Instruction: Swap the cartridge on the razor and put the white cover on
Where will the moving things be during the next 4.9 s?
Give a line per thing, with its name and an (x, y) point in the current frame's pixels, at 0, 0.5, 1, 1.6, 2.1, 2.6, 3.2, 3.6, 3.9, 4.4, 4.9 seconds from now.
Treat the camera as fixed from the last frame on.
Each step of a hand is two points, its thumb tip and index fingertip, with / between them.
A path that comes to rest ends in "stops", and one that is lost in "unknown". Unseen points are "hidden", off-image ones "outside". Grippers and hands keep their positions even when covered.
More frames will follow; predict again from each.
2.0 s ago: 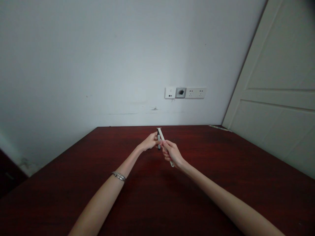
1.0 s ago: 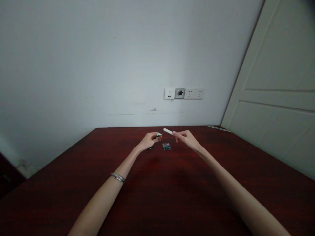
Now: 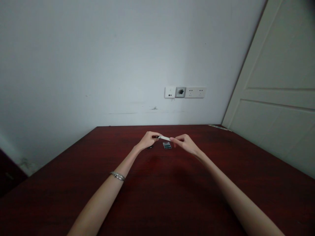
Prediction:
grey and black razor handle: (157, 137) (158, 135) (159, 138) (161, 142) stops
white toothbrush: (172, 140) (176, 137) (173, 145) (171, 141) (173, 140) (174, 139) (177, 143) (171, 147) (172, 146) (171, 147) (173, 141)
left hand: (159, 140)/(163, 138) (160, 140)/(163, 136) (162, 142)/(162, 136) (165, 146)/(166, 140) stops
right hand: (172, 139)/(177, 148) (175, 135)/(176, 142) (170, 136)/(169, 141) (171, 137)/(170, 141) (172, 138)/(170, 141) (172, 137)/(171, 140) (174, 136)/(173, 138) (169, 139)/(167, 143) (170, 139)/(168, 142) (169, 139)/(166, 143) (171, 139)/(168, 141)

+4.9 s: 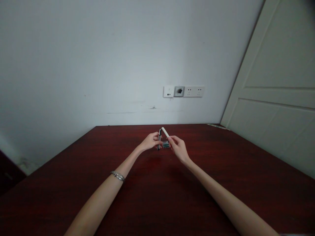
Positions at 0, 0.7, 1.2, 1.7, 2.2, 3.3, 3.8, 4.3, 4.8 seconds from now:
grey and black razor handle: (159, 140) (160, 141) (155, 135) stops
white toothbrush: (171, 140) (170, 140) (181, 134) (175, 144) (165, 156) stops
left hand: (164, 143)/(162, 138) (165, 144)/(164, 139) (160, 138)/(157, 134) (157, 136)/(156, 133) (156, 135)/(156, 132) (157, 136)/(156, 133) stops
right hand: (169, 138)/(166, 140) (170, 138)/(167, 138) (180, 132)/(177, 130) (172, 142)/(170, 137) (163, 154)/(161, 153) (164, 148)/(163, 147) (166, 143)/(164, 143) (167, 144)/(166, 145) (167, 144)/(167, 145)

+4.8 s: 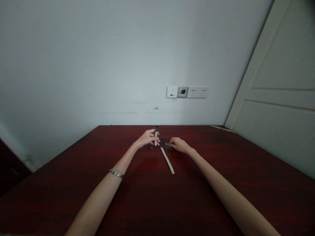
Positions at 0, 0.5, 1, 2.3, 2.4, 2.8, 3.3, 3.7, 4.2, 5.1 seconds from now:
grey and black razor handle: (156, 136) (156, 137) (157, 136) (156, 134) (156, 133) (155, 137) (159, 140) (159, 141) (159, 142) (159, 144)
green and black razor cartridge: (168, 144) (168, 143) (166, 139) (163, 137) (162, 136) (165, 129) (161, 130) (159, 131) stops
left hand: (159, 139)/(159, 135) (160, 139)/(159, 136) (161, 137)/(160, 134) (161, 136)/(159, 133) (160, 135)/(158, 132) (161, 139)/(158, 138) (163, 145)/(158, 144) stops
right hand: (170, 145)/(169, 146) (171, 142)/(169, 144) (167, 138)/(166, 139) (164, 138)/(162, 136) (165, 137)/(163, 135) (167, 130)/(165, 128) (165, 130)/(163, 128) (163, 133)/(160, 130) stops

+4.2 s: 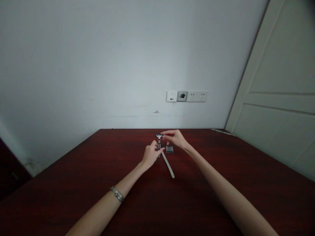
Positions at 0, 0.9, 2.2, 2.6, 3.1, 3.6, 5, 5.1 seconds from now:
grey and black razor handle: (159, 146) (160, 147) (160, 148) (159, 148) (157, 144) (157, 137) (158, 157) (158, 158)
green and black razor cartridge: (159, 135) (160, 136) (160, 137) (159, 137) (159, 133) (155, 127) (156, 148) (156, 148)
left hand: (164, 149)/(158, 149) (165, 149)/(159, 150) (165, 148)/(164, 148) (165, 149)/(162, 150) (162, 145)/(161, 145) (161, 135)/(161, 131) (147, 142)/(148, 144) (147, 142)/(147, 144)
right hand: (163, 137)/(161, 134) (163, 137)/(161, 135) (163, 139)/(161, 138) (163, 139)/(161, 137) (168, 133)/(165, 132) (162, 144)/(165, 148) (157, 164)/(161, 165) (157, 165)/(161, 165)

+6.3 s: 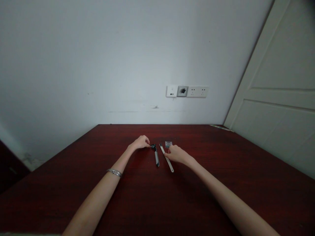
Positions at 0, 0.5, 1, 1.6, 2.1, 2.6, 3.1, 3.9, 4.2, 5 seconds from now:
grey and black razor handle: (156, 157) (156, 157) (156, 157) (156, 157) (156, 157) (156, 157) (156, 157) (156, 157) (157, 157) (160, 143)
green and black razor cartridge: (150, 146) (150, 146) (150, 142) (161, 143) (169, 141) (169, 143) (168, 143) (168, 144) hidden hidden
green and black razor cartridge: (153, 146) (153, 146) (153, 146) (153, 146) (153, 146) (153, 146) (153, 146) hidden hidden (159, 134)
left hand: (150, 147)/(150, 146) (148, 146)/(150, 147) (149, 142)/(149, 144) (157, 143)/(158, 146) (157, 139)/(158, 142) (157, 140)/(156, 143) (157, 141)/(156, 144) (155, 151)/(152, 153) (157, 153)/(153, 155) (162, 140)/(158, 139)
right hand: (165, 154)/(169, 157) (167, 150)/(170, 155) (168, 146)/(169, 149) (165, 144)/(162, 142) (171, 141)/(170, 141) (173, 144)/(172, 143) (171, 144)/(170, 144) (170, 143)/(170, 145) (166, 145)/(169, 150) (160, 151)/(167, 153)

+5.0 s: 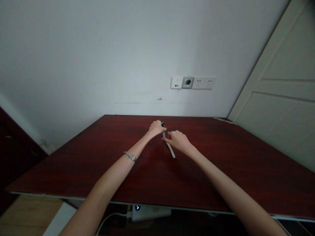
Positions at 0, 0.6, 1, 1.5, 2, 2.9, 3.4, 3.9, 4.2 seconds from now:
grey and black razor handle: (163, 132) (186, 129) (213, 136) stops
white toothbrush: (169, 146) (169, 146) (169, 146) (169, 146) (169, 146) (167, 143) (190, 137) (227, 141) (224, 141)
green and black razor cartridge: (162, 123) (184, 120) (211, 128) stops
left hand: (165, 129)/(161, 129) (182, 124)/(178, 127) (166, 135)/(164, 136) (170, 140)/(166, 138) (167, 139)/(164, 138) (157, 124)/(155, 129) (168, 133)/(167, 128) (171, 136)/(173, 129) (172, 136)/(173, 129)
right hand: (163, 138)/(169, 140) (187, 135)/(189, 136) (213, 141)/(217, 144) (215, 141)/(220, 144) (213, 137)/(217, 141) (165, 143)/(168, 144) (190, 136)/(192, 140) (225, 140)/(229, 144) (222, 139)/(226, 144)

